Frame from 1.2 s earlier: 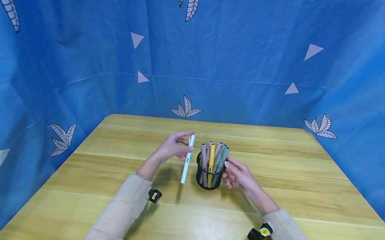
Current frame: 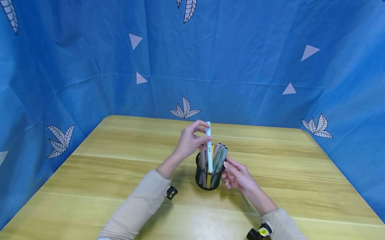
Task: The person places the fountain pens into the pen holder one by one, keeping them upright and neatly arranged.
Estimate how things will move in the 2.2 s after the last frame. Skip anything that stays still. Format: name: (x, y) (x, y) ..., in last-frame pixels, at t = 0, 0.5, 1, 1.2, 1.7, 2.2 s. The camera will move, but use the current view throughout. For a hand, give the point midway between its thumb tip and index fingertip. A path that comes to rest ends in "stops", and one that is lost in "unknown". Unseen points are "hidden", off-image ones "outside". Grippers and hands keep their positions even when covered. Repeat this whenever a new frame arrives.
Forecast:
light blue fountain pen: (209, 148) (208, 154) (206, 159) (207, 161) (207, 164) (207, 166)
left hand: (212, 133) (212, 138) (212, 141) (211, 141) (210, 146) (207, 147)

